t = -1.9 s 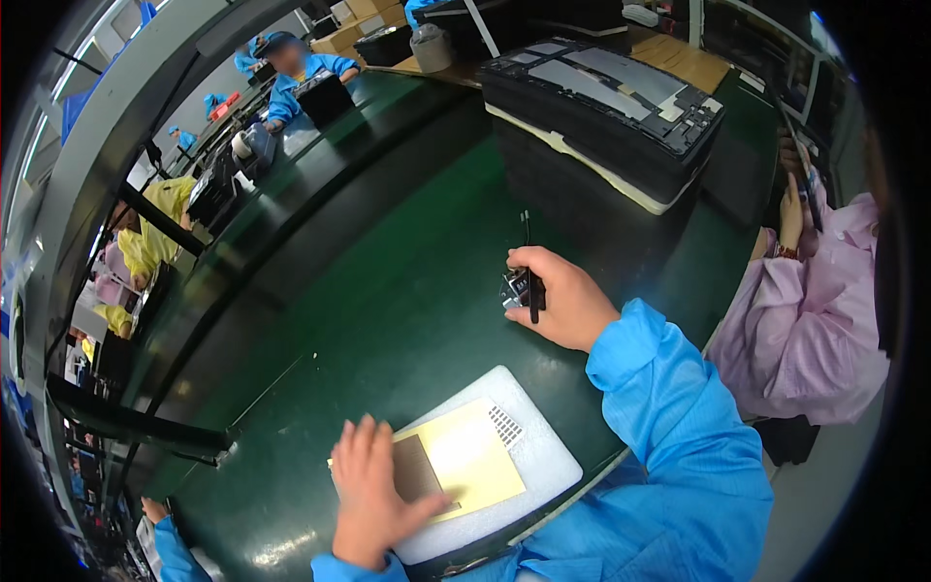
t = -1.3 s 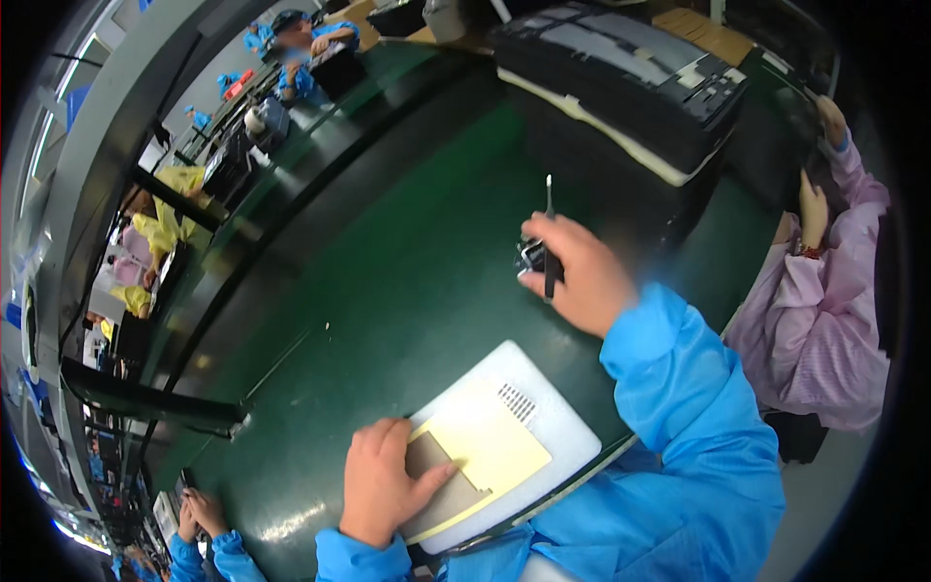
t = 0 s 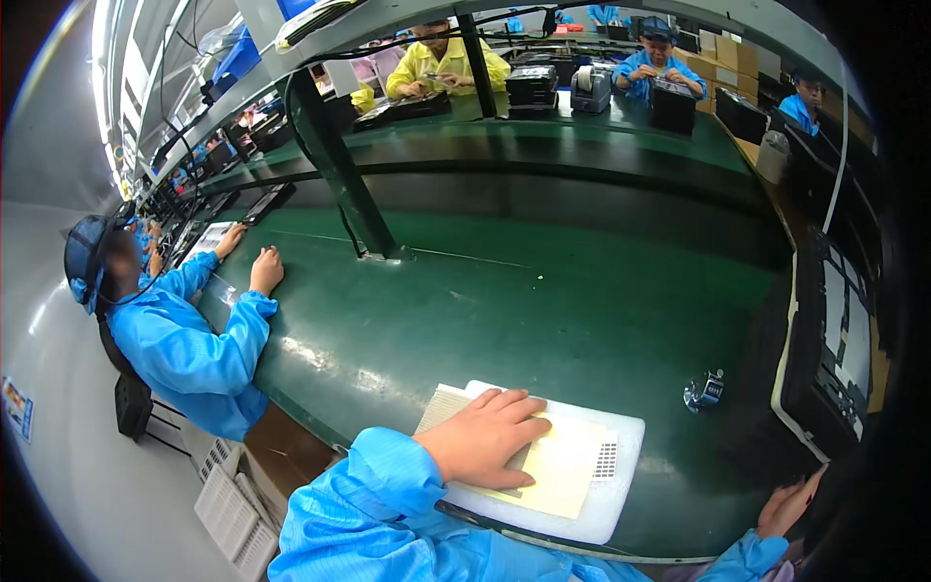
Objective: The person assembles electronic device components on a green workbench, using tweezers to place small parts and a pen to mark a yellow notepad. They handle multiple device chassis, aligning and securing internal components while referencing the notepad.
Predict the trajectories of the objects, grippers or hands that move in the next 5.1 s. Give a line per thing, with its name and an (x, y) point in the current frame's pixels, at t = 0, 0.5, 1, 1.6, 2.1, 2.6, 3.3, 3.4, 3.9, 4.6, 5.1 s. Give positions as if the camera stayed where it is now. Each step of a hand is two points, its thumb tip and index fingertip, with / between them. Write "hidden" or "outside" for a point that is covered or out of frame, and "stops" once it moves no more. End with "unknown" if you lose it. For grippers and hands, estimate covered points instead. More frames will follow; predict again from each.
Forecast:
black tweezers: hidden hidden hidden hidden hidden (662, 465) (583, 484) (582, 484) (650, 388) (618, 313) (615, 326)
black and silver tablet chassis: (841, 327) (841, 335) (846, 334) (728, 278) (589, 283) stops
stack of black tablet chassis: (807, 356) (791, 422) (794, 444) (678, 409) (559, 375) stops
left hand: (525, 475)/(546, 421) (797, 340)/(781, 345) (815, 386)/(795, 361) (630, 288)/(663, 283) (516, 301)/(540, 302) (504, 414)/(502, 394) (526, 470)/(543, 443) (526, 472)/(543, 444) (525, 410)/(533, 379) (538, 381)/(546, 342) (539, 378)/(554, 342)

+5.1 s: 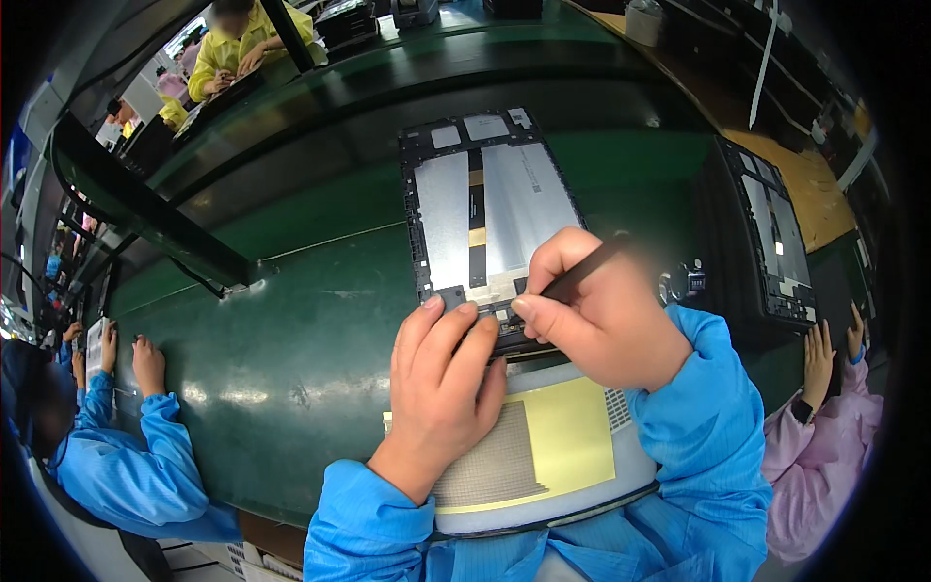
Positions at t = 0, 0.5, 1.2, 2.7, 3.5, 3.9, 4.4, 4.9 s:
black tweezers: (572, 276) (604, 447) (652, 398) (598, 269) (589, 260) (668, 335) (656, 362) (659, 355)
left hand: (488, 363)/(491, 322) (489, 366)/(484, 315) (485, 368)/(483, 322) (484, 371)/(484, 328) (487, 371)/(482, 324) (486, 392)/(488, 359) (579, 464)/(591, 408) (579, 465)/(589, 413)
right hand: (526, 308)/(536, 292) (574, 477)/(584, 467) (617, 415)/(633, 397) (555, 297)/(566, 282) (551, 295)/(560, 280) (632, 348)/(643, 333) (631, 378)/(635, 367) (644, 361)/(651, 351)

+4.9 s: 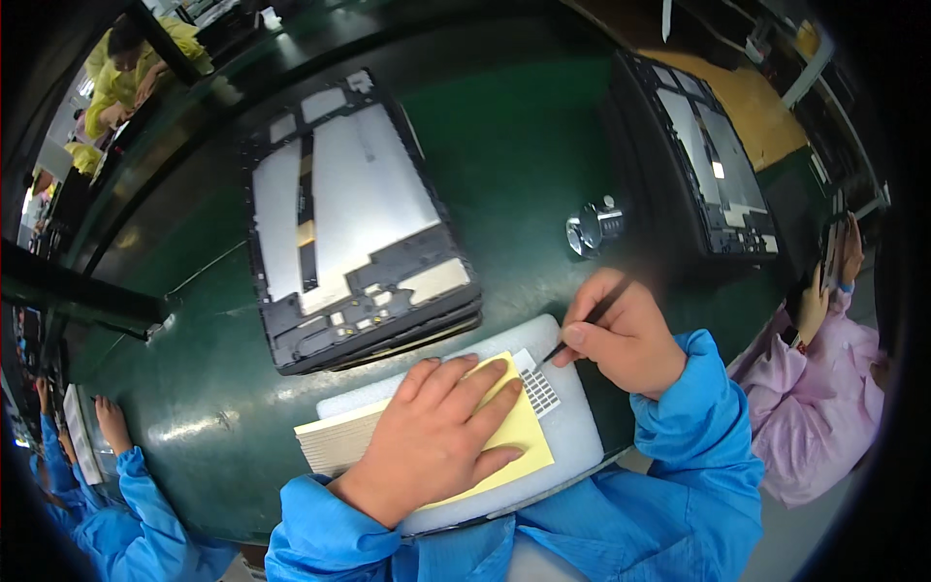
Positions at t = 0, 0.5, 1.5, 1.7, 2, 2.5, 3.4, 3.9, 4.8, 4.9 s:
black tweezers: (588, 320) (461, 253) (509, 253) (484, 399) (575, 321) (574, 334) (600, 320) (575, 332) (460, 295) (460, 295)
black and silver tablet chassis: (346, 215) (346, 215) (315, 212) (251, 314) (201, 422) (98, 398) stops
left hand: (517, 451)/(515, 395) (390, 369)/(366, 340) (290, 356)/(253, 301) (257, 487)/(250, 426) (219, 483)/(227, 470) (409, 479)/(392, 444) (481, 440)/(469, 403) (503, 463)/(499, 404) (400, 389)/(378, 353) (401, 388)/(379, 353)
right hand: (569, 330)/(577, 317) (400, 290)/(417, 269) (451, 261)/(458, 236) (416, 438)/(407, 408) (546, 344)/(553, 324) (550, 363)/(556, 343) (556, 346)/(566, 328) (548, 360)/(553, 343) (412, 334)/(421, 316) (411, 334)/(421, 316)

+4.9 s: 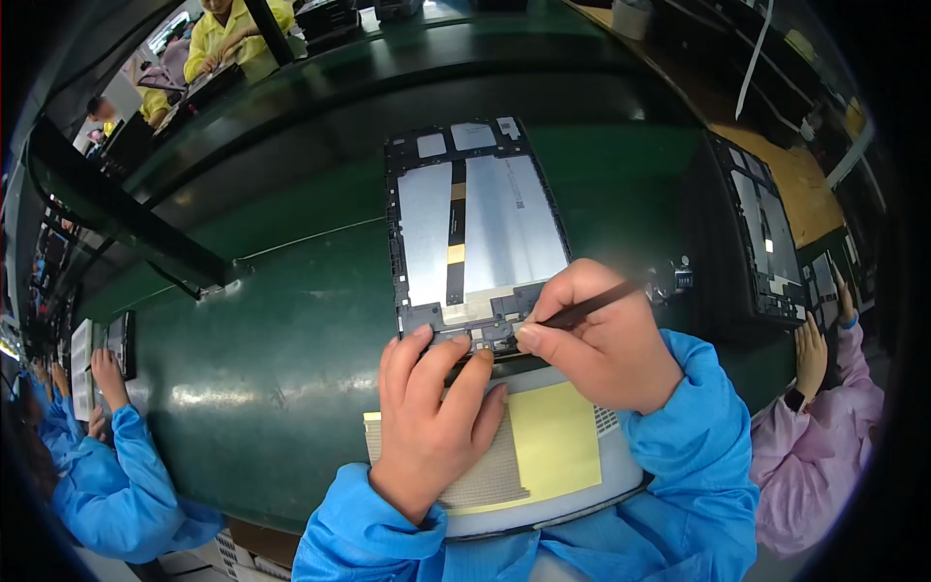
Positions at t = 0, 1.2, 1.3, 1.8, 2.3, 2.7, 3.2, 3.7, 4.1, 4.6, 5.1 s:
black tweezers: (577, 311) (612, 433) (628, 388) (557, 296) (581, 450) (579, 466) (592, 302) (593, 298) (593, 302) (594, 303) (611, 275)
left hand: (484, 393)/(485, 354) (476, 384)/(483, 341) (473, 385)/(475, 343) (471, 384)/(469, 350) (470, 381)/(482, 336) (463, 382)/(477, 336) (475, 387)/(475, 340) (476, 388)/(475, 341) (473, 385)/(479, 341) (480, 382)/(456, 334) (424, 344)/(390, 296)
right hand: (527, 339)/(542, 324) (576, 456)/(593, 444) (575, 413)/(595, 394) (505, 328)/(518, 310) (554, 473)/(567, 456) (543, 491)/(556, 476) (548, 321)/(565, 302) (544, 323)/(558, 308) (540, 327)/(556, 314) (556, 313)/(574, 299) (593, 274)/(609, 258)

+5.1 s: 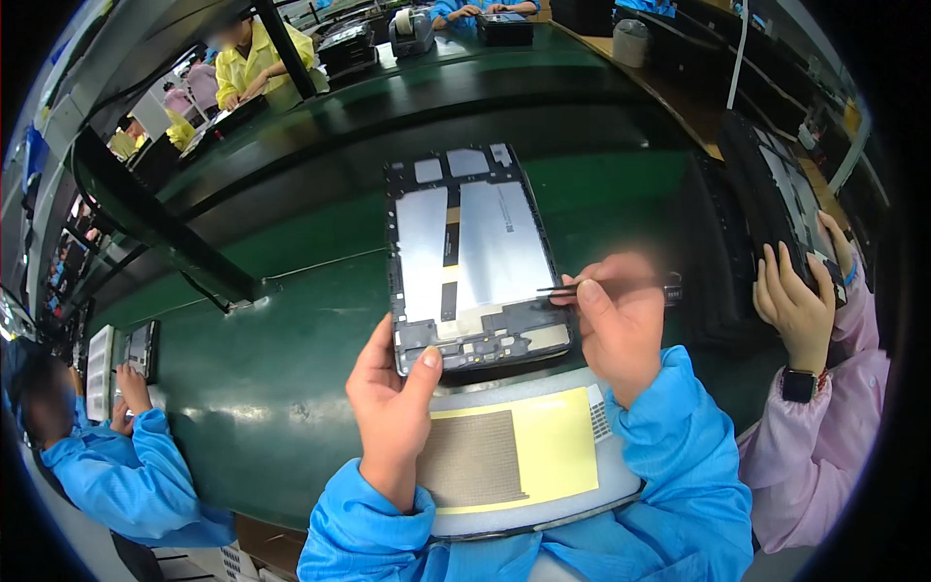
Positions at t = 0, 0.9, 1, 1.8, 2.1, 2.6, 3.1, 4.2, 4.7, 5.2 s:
black tweezers: (596, 288) (646, 375) (640, 376) (648, 371) (597, 336) (561, 328) (606, 404) (545, 319) (550, 337) (575, 470)
black and silver tablet chassis: (468, 255) (251, 378) stops
left hand: (434, 351)/(405, 310) (244, 436)/(241, 438) (355, 455)/(339, 430) (576, 471)/(585, 422) (493, 424)/(489, 386) (491, 414)/(485, 369) (496, 402)/(498, 359) (485, 405)/(473, 366) (482, 401)/(479, 355) (481, 399)/(479, 352)
right hand: (580, 288)/(595, 273) (619, 391)/(627, 380) (616, 392)/(623, 381) (628, 383)/(637, 373) (554, 354)/(568, 338) (519, 346)/(529, 336) (555, 425)/(569, 411) (503, 341)/(514, 328) (516, 361)/(528, 346) (540, 495)/(551, 481)

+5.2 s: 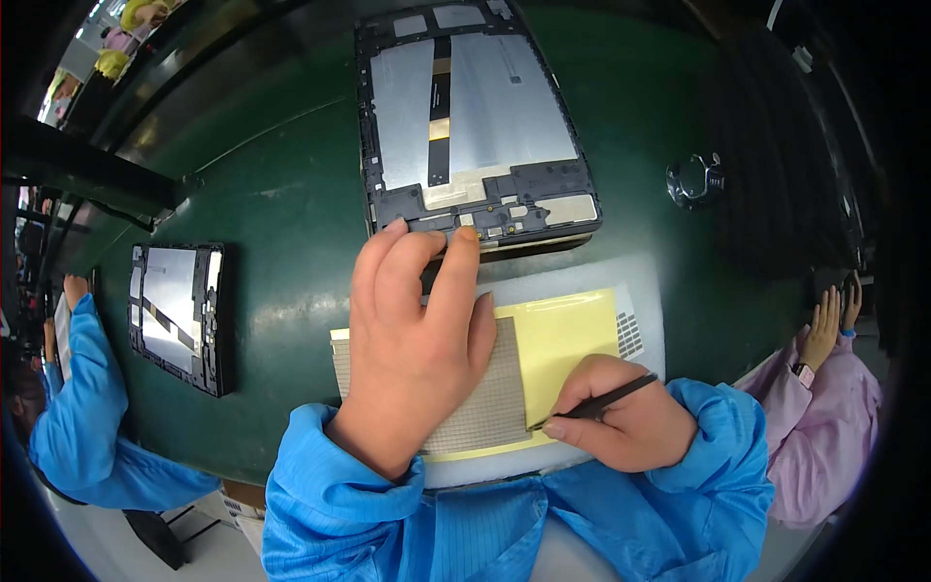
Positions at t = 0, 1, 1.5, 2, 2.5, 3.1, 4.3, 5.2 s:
black tweezers: (596, 403) (608, 182) (616, 194) (603, 202) (599, 217) (609, 151) (580, 280) (559, 202)
black and silver tablet chassis: (470, 121) (470, 121) (470, 121) (470, 121) (470, 121) (459, 116) (187, 329) (187, 329)
left hand: (468, 303)/(465, 234) (469, 314)/(464, 245) (474, 311)/(460, 241) (473, 311)/(458, 241) (474, 311)/(455, 241) (405, 229)/(365, 186) (361, 340)/(347, 316) (457, 290)/(453, 236)
right hand: (552, 436)/(565, 417) (551, 216)/(564, 195) (553, 226)/(567, 210) (549, 231)/(558, 216) (549, 236)/(561, 224) (576, 141)/(588, 135) (546, 310)/(560, 292) (508, 227)/(524, 206)

